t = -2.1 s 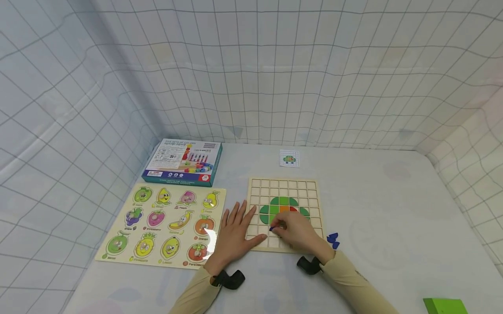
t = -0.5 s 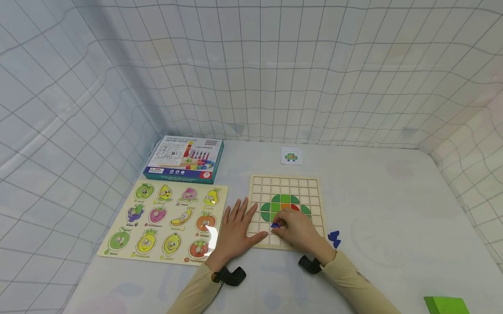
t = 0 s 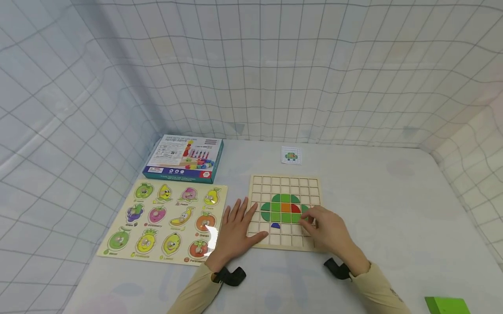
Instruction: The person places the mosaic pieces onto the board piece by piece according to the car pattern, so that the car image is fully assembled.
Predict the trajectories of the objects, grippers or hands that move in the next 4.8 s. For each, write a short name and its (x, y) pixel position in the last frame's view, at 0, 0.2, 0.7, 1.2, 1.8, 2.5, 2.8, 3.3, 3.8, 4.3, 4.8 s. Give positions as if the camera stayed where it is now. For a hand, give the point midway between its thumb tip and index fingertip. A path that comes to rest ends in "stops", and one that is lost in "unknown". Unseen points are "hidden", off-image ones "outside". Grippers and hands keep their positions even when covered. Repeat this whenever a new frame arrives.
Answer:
right hand: (292, 224) (306, 224) (319, 230) (322, 235) (326, 237) (331, 239) (331, 239) (330, 239) (330, 237) (330, 238) (325, 229)

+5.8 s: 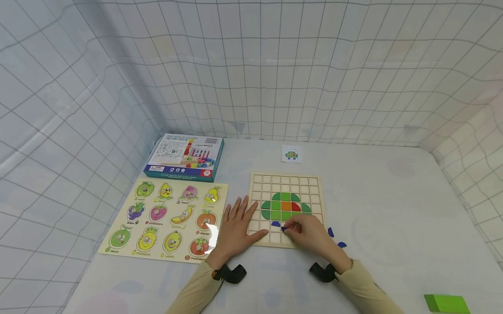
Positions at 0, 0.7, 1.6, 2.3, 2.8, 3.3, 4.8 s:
right hand: (277, 231) (268, 229) (268, 228) (271, 226) (293, 219) (321, 217) (324, 236)

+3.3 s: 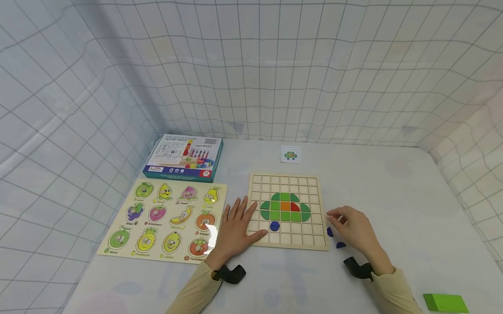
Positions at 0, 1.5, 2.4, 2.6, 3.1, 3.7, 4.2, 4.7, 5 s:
blue semicircle mosaic piece: (329, 232) (334, 233) (336, 235) (337, 234) (337, 233) (334, 229) (313, 228) (297, 224) (295, 225)
right hand: (320, 217) (323, 236) (328, 236) (328, 237) (330, 236) (326, 232) (304, 230) (288, 228) (287, 228)

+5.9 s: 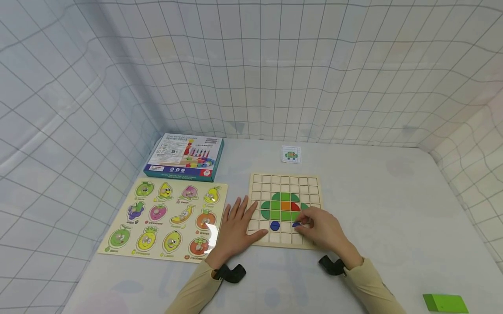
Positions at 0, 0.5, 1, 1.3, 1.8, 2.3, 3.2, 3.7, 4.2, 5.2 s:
blue semicircle mosaic piece: (340, 246) (340, 246) (340, 246) (341, 247) (339, 245) (339, 243) (328, 234) (301, 231) (297, 229) (296, 228)
right hand: (289, 227) (322, 234) (333, 249) (332, 249) (330, 245) (329, 245) (317, 237) (294, 232) (289, 231) (284, 230)

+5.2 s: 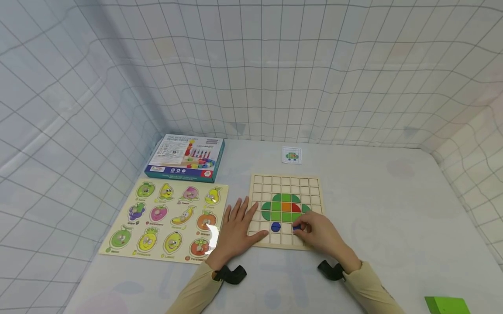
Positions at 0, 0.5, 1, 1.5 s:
right hand: (285, 231) (292, 230) (296, 230) (289, 232)

